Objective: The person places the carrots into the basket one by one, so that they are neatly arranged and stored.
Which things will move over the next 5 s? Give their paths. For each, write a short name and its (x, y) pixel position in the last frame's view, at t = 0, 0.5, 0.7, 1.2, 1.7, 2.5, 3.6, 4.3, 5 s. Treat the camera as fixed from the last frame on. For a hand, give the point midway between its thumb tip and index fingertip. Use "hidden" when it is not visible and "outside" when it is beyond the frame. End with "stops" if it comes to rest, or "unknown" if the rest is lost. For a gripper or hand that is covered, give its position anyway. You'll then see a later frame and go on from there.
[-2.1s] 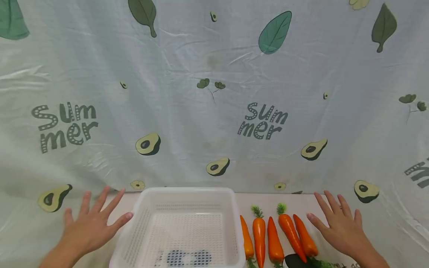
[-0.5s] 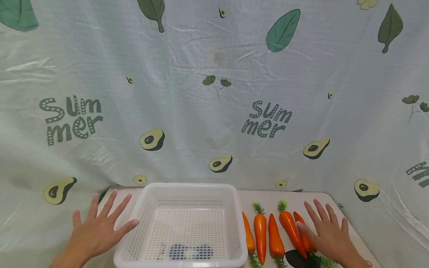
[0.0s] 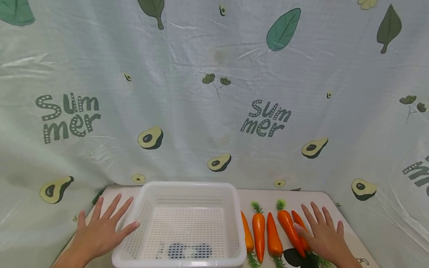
orange toy carrot with green top: (302, 230) (302, 230) (302, 230) (302, 230) (302, 230) (302, 227) (303, 225) (300, 220) (294, 217)
left hand: (131, 210) (130, 214) (129, 214) (128, 213) (129, 216) stops
right hand: (295, 217) (294, 221) (294, 222) (295, 225) (296, 225) (298, 232) (302, 233) (300, 227) (295, 224)

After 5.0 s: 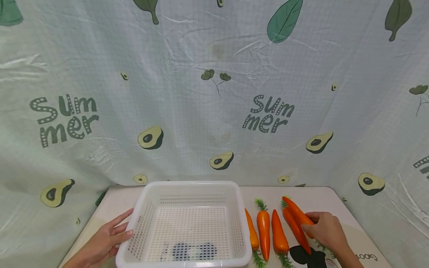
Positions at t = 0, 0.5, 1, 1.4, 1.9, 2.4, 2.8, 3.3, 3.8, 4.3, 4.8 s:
orange toy carrot with green top: (300, 215) (296, 213) (292, 211) (290, 210) (285, 208) (282, 206) (278, 204) (273, 202) (268, 201) (262, 201) (258, 202)
right hand: (301, 221) (297, 219) (293, 217) (290, 216) (286, 214) (283, 211) (280, 209) (276, 208) (271, 207) (264, 206) (260, 206)

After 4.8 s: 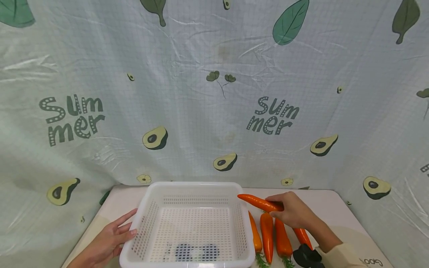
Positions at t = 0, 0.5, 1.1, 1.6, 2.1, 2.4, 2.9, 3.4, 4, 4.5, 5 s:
orange toy carrot with green top: (261, 203) (257, 202) (252, 201) (247, 200) (243, 199) (239, 199) (235, 199) (230, 198) (225, 198) (221, 198) (219, 197)
right hand: (264, 207) (261, 207) (255, 205) (250, 203) (246, 202) (243, 202) (238, 201) (234, 200) (229, 201) (225, 200) (224, 200)

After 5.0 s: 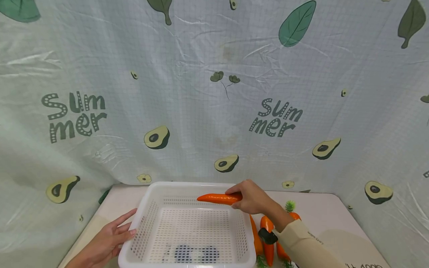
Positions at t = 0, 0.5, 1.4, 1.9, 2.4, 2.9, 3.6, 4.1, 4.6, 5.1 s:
orange toy carrot with green top: (221, 199) (219, 199) (217, 199) (213, 201) (211, 201) (207, 199) (201, 197) (198, 198) stops
right hand: (225, 201) (224, 201) (222, 202) (219, 204) (215, 205) (213, 203) (206, 200) (202, 201) stops

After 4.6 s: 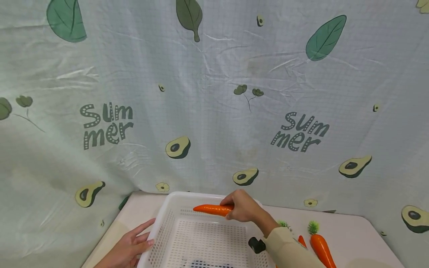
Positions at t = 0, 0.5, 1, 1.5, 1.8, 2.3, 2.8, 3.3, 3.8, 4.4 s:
orange toy carrot with green top: (215, 210) (213, 211) (212, 212) (212, 213) (212, 213) (213, 215) (213, 217) (213, 219) stops
right hand: (219, 213) (218, 214) (216, 215) (217, 216) (216, 217) (217, 218) (217, 220) (217, 222) stops

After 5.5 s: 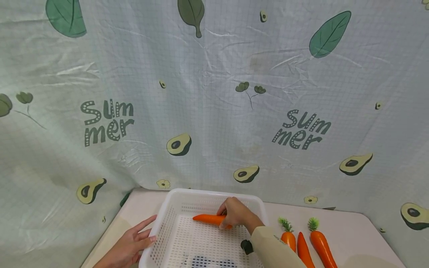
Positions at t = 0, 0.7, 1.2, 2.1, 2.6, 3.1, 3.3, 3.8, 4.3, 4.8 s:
right hand: (216, 223) (215, 223) (217, 222) (223, 220) (229, 209) (247, 207) (255, 210) (277, 218) (298, 228) (312, 235)

